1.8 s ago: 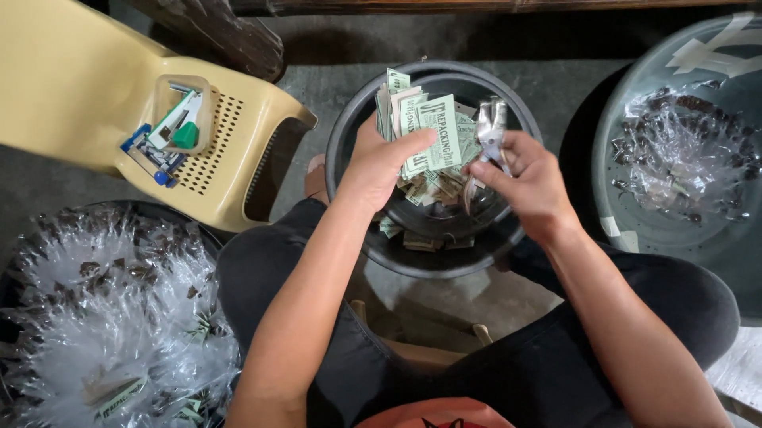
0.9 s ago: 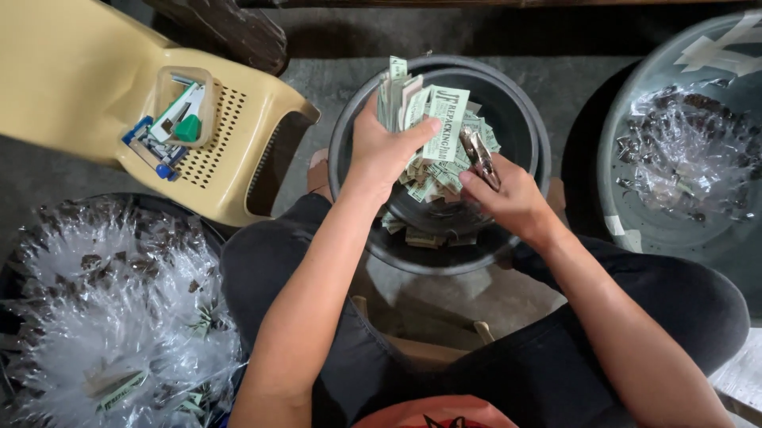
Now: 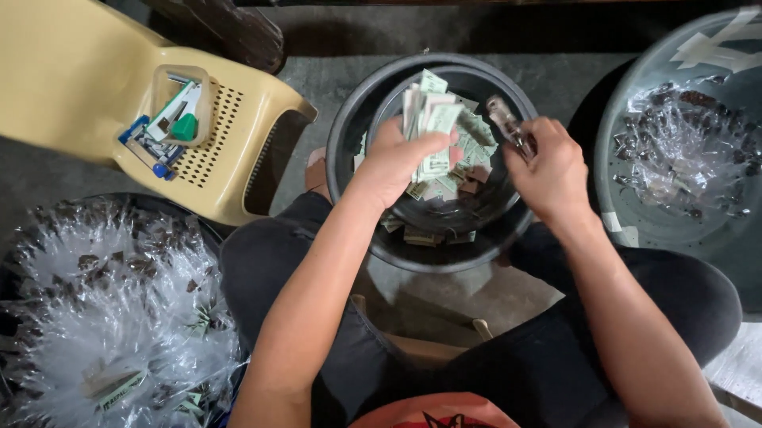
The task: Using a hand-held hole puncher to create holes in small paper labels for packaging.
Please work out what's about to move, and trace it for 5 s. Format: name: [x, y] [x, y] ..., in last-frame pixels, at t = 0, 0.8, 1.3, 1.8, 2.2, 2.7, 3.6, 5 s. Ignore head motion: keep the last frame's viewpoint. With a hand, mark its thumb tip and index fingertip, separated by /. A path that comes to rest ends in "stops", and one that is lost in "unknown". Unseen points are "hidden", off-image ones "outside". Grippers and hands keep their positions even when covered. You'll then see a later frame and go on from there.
metal hand-held hole puncher: [510, 127] [511, 121] [474, 153] [466, 158] [518, 117] [493, 131] [503, 137] [525, 113]
stack of green paper labels: [430, 121] [420, 110] [398, 93] [403, 93] [410, 97] [416, 103] [422, 111] [452, 138]
left hand: [454, 139]/[447, 126] [455, 132]/[431, 114] [428, 112]/[408, 88] [438, 113]/[415, 91] [446, 117]/[422, 104] [450, 119]/[431, 104] [444, 114]/[438, 106] [461, 165]/[457, 137]
right hand: [510, 151]/[519, 137] [467, 154]/[477, 133] [453, 173]/[471, 180] [448, 176]/[482, 192] [477, 137]/[486, 144] [463, 149]/[473, 164] [490, 157]/[503, 147] [476, 153]/[495, 118]

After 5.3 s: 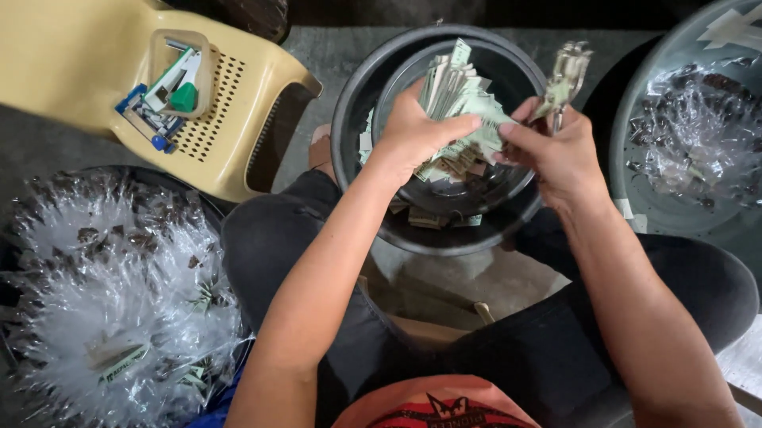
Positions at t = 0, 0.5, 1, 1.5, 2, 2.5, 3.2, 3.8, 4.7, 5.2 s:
metal hand-held hole puncher: [563, 86] [490, 127] [483, 136] [395, 221] [400, 212] [406, 202] [578, 81] [533, 89] [502, 109] [492, 121]
stack of green paper labels: [450, 95] [432, 81] [431, 84] [351, 81] [219, 35] [291, 52] [507, 72] [484, 151] [431, 74] [437, 81]
left hand: [476, 124]/[470, 104] [447, 95]/[442, 81] [452, 97]/[442, 85] [365, 87]/[389, 73] [238, 47]/[257, 25] [306, 56]/[327, 38] [514, 34]/[520, 39] [528, 157]/[518, 155] [457, 92]/[430, 82] [467, 98]/[441, 86]
right hand: [500, 126]/[515, 121] [464, 153]/[482, 161] [458, 159]/[477, 168] [403, 233]/[396, 217] [375, 214]/[368, 204] [412, 204]/[402, 194] [570, 79]/[508, 79] [500, 137]/[525, 91] [471, 138]/[481, 135] [472, 140]/[492, 156]

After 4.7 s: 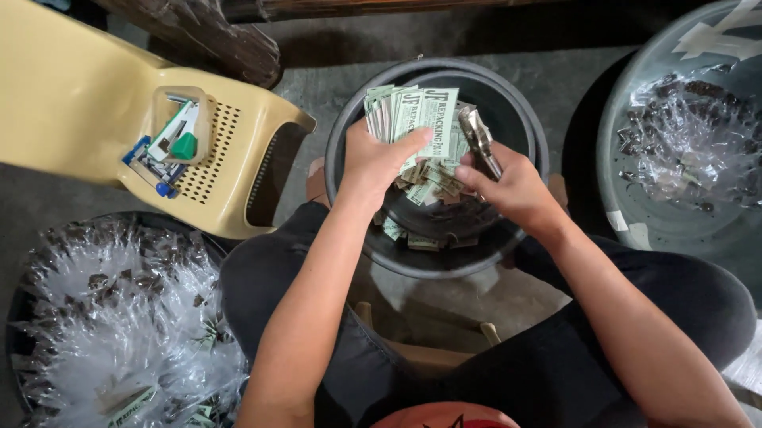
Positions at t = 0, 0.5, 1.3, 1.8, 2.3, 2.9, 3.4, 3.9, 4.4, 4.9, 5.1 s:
metal hand-held hole puncher: [479, 141] [472, 151] [471, 156] [474, 153] [493, 146] [472, 161] [496, 136] [472, 161] [497, 139] [502, 126] [530, 109]
stack of green paper labels: [407, 117] [413, 121] [406, 118] [402, 120] [413, 123] [416, 124] [406, 126] [408, 122] [407, 130] [438, 146] [441, 137]
left hand: [431, 132]/[408, 122] [442, 136]/[419, 125] [444, 138]/[414, 117] [438, 126]/[410, 114] [435, 141]/[417, 119] [448, 150]/[419, 118] [429, 128]/[424, 120] [451, 138]/[419, 115] [435, 137]/[424, 126] [474, 176]/[462, 162] [471, 168]/[456, 150]
right hand: [452, 170]/[462, 166] [455, 171]/[475, 183] [449, 179]/[458, 181] [452, 175]/[470, 182] [472, 164]/[494, 157] [456, 177]/[474, 182] [474, 164]/[484, 163] [450, 182]/[464, 193] [484, 167]/[496, 154] [470, 155]/[484, 140] [483, 144]/[498, 130]

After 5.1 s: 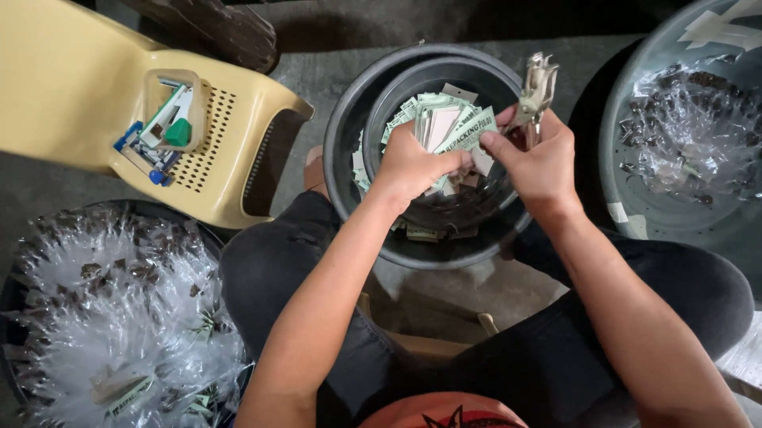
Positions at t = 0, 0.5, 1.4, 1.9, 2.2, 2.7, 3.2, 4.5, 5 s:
metal hand-held hole puncher: [535, 97] [493, 123] [482, 144] [481, 142] [472, 145] [497, 129] [468, 152] [485, 131] [477, 143]
stack of green paper labels: [443, 126] [420, 111] [392, 101] [397, 102] stops
left hand: [474, 158]/[458, 140] [449, 131]/[430, 113] [423, 111]/[414, 101] [433, 121]/[406, 96] [443, 126]/[418, 105] [432, 111]/[418, 99] [441, 118]/[416, 98] [438, 117]/[418, 100] [443, 116]/[423, 107]
right hand: [485, 134]/[501, 119] [456, 155]/[466, 143] [457, 166]/[483, 167] [458, 167]/[481, 165] [456, 163]/[473, 182] [464, 157]/[481, 161] [452, 171]/[470, 178] [458, 156]/[467, 160] [458, 162]/[478, 173]

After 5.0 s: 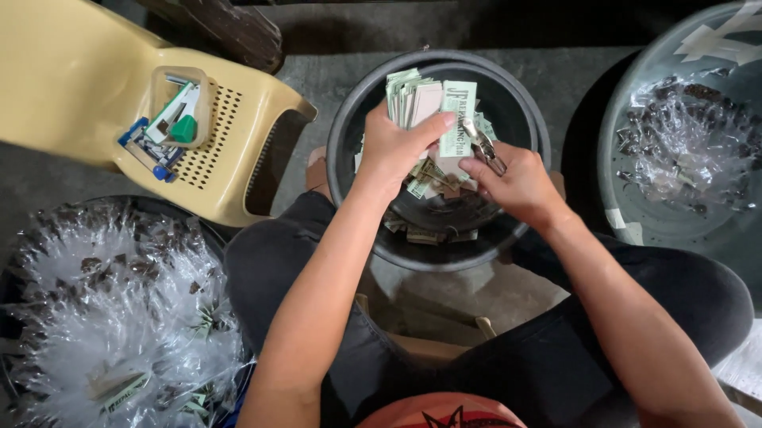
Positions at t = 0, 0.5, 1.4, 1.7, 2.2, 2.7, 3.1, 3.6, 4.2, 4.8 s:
metal hand-held hole puncher: [483, 146] [510, 124] [513, 112] [558, 96] [539, 102] [490, 142] [534, 102] [549, 99] [506, 120] [481, 146]
stack of green paper labels: [414, 102] [432, 109] [447, 114] [421, 99] [435, 113] [437, 138] [458, 141] [461, 144] [425, 106] [416, 105]
left hand: [453, 117]/[433, 108] [458, 116]/[451, 118] [470, 125]/[460, 124] [460, 111]/[445, 103] [473, 126]/[449, 112] [465, 137]/[451, 140] [470, 155]/[469, 141] [483, 166]/[471, 140] [451, 127]/[436, 104] [452, 126]/[427, 105]
right hand: [464, 164]/[484, 176] [470, 151]/[489, 132] [461, 145]/[491, 129] [497, 122]/[507, 116] [473, 139]/[495, 123] [482, 178]/[487, 161] [483, 147]/[511, 119] [494, 126]/[511, 115] [473, 141]/[481, 143] [462, 166]/[487, 176]

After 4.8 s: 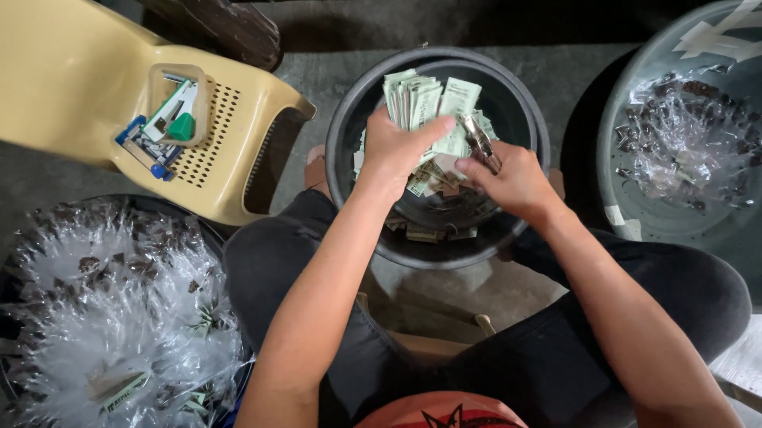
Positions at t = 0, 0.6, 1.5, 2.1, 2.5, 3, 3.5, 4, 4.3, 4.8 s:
metal hand-held hole puncher: [480, 143] [535, 103] [488, 134] [475, 143] [528, 106] [483, 140] [475, 148] [535, 107] [533, 106] [484, 135]
stack of green paper labels: [414, 102] [450, 132] [416, 100] [416, 98] [432, 112] [426, 106] [409, 95] [441, 124] [439, 117] [414, 98]
left hand: [451, 123]/[426, 102] [479, 164]/[464, 145] [442, 112]/[422, 98] [446, 112]/[422, 92] [453, 125]/[447, 124] [454, 120]/[433, 114] [443, 105]/[421, 99] [464, 145]/[454, 132] [468, 139]/[456, 126] [440, 105]/[421, 95]
right hand: [461, 164]/[486, 173] [485, 136]/[501, 122] [460, 154]/[470, 161] [457, 161]/[478, 185] [490, 137]/[498, 130] [460, 152]/[472, 143] [454, 166]/[476, 186] [487, 134]/[502, 116] [485, 134]/[499, 110] [458, 157]/[467, 164]

